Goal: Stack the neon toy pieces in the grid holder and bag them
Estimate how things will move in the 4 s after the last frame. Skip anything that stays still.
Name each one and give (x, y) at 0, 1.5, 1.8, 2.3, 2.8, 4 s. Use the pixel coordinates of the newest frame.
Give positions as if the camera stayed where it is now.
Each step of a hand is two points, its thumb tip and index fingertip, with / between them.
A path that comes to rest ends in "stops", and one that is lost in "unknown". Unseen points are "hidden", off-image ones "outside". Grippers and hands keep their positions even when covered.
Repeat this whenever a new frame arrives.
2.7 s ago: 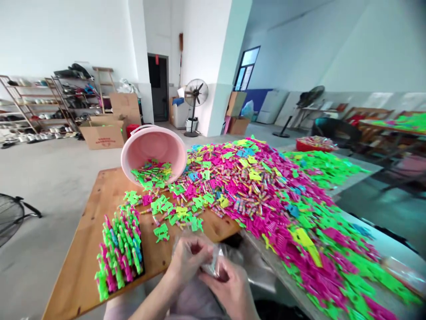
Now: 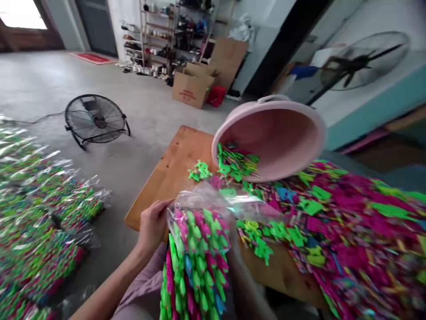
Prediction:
clear plastic bag: (200, 213) (194, 232) (188, 234) (108, 283) hidden (97, 222)
grid holder packed with neon toys: (196, 262) (187, 260) (185, 250) (109, 287) hidden (91, 227)
left hand: (170, 209)/(176, 207) (156, 279)/(164, 277) (152, 249)/(150, 262) (70, 208)/(60, 239) unknown

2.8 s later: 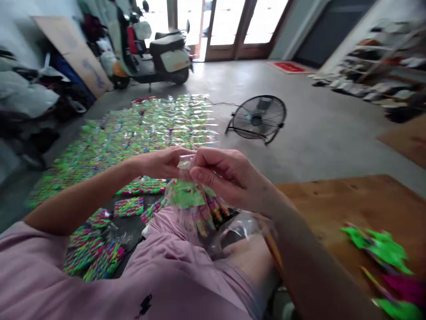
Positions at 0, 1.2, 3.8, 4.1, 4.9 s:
clear plastic bag: (190, 191) (203, 170) hidden hidden hidden
grid holder packed with neon toys: (192, 203) (198, 169) hidden hidden hidden
black grid holder: hidden hidden hidden outside (296, 225)
left hand: (196, 180)/(193, 174) (215, 172)/(214, 169) unknown
right hand: (189, 168)/(204, 181) (237, 173)/(243, 171) unknown

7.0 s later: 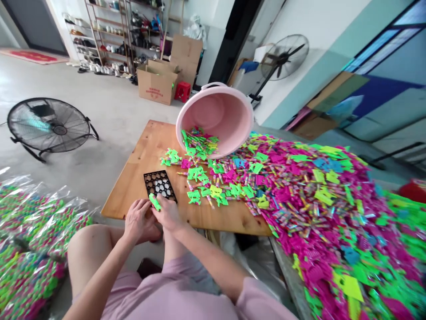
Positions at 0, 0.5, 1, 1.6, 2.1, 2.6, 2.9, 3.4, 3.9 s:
green toy piece: (194, 197) (194, 197) (185, 197) (184, 183) (150, 191) (152, 190) (148, 195) (149, 197) (150, 198)
green toy piece: hidden hidden hidden (207, 190) (207, 190) (207, 190) (191, 189) (156, 186) (152, 193)
left hand: (154, 212)/(155, 206) (154, 208)/(154, 211) (151, 211)/(148, 203) (160, 207)/(156, 195) (159, 203)/(152, 186) (157, 194)/(154, 184) (152, 196)/(149, 188) unknown
right hand: (152, 208)/(152, 203) (162, 210)/(158, 205) (196, 193)/(189, 191) (175, 189)/(175, 190) (149, 195)/(150, 195) (204, 199)/(208, 193) (187, 202)/(188, 200) (152, 190)/(154, 190) (187, 194)/(187, 194)

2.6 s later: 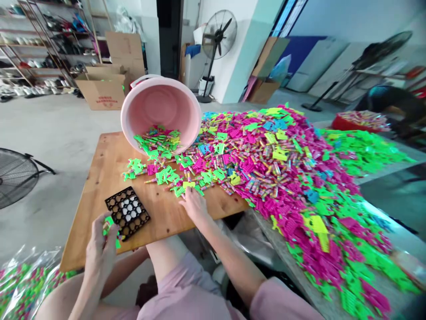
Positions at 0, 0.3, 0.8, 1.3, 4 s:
green toy piece: (109, 223) (105, 231) (106, 231) (107, 232) (116, 228)
green toy piece: (178, 190) (161, 198) (122, 211) (111, 226) hidden
pink toy piece: hidden (170, 190) (170, 190) (170, 190) (107, 215)
right hand: (176, 203)/(178, 195) (159, 214)/(159, 212) (115, 220)/(118, 217) (157, 206)/(158, 205) (186, 178)/(184, 182)

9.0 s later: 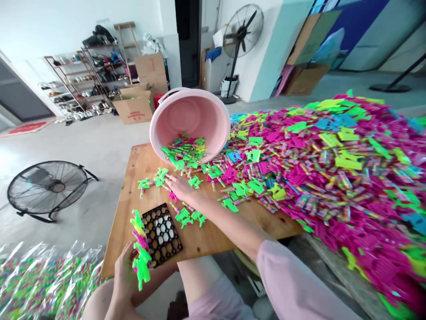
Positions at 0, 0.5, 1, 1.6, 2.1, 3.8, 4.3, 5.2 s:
pink toy piece: (173, 196) (157, 185) (139, 205) (139, 208) (141, 196) stops
pink toy piece: hidden hidden hidden hidden hidden (191, 194) (177, 204) (145, 230)
green toy piece: hidden hidden hidden hidden hidden hidden (205, 210) (179, 212)
right hand: (169, 186)/(167, 186) (154, 193)/(155, 184) (142, 214)/(142, 207) (157, 204)/(149, 204) (182, 205)/(180, 204) (188, 205)/(191, 202) unknown

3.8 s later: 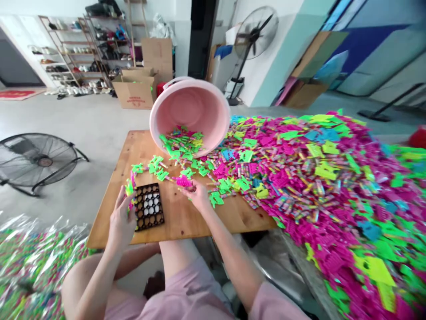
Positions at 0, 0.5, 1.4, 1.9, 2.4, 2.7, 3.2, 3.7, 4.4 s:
pink toy piece: (184, 182) (169, 190) (135, 209) (137, 210) (144, 218) stops
green toy piece: hidden (195, 197) (171, 195) (155, 194) (156, 193) (148, 200) (142, 199) (146, 197) (147, 203)
green toy piece: (162, 174) (162, 174) (162, 174) (162, 174) (162, 174) (162, 174) (163, 174) (149, 189) (144, 192)
left hand: (133, 207)/(138, 192) (136, 205)/(137, 192) (142, 205)/(141, 195) (156, 204)/(145, 191) (140, 196)/(138, 184) (143, 196)/(143, 185) (144, 199)/(145, 191) (146, 198)/(143, 182) (146, 198)/(144, 181)

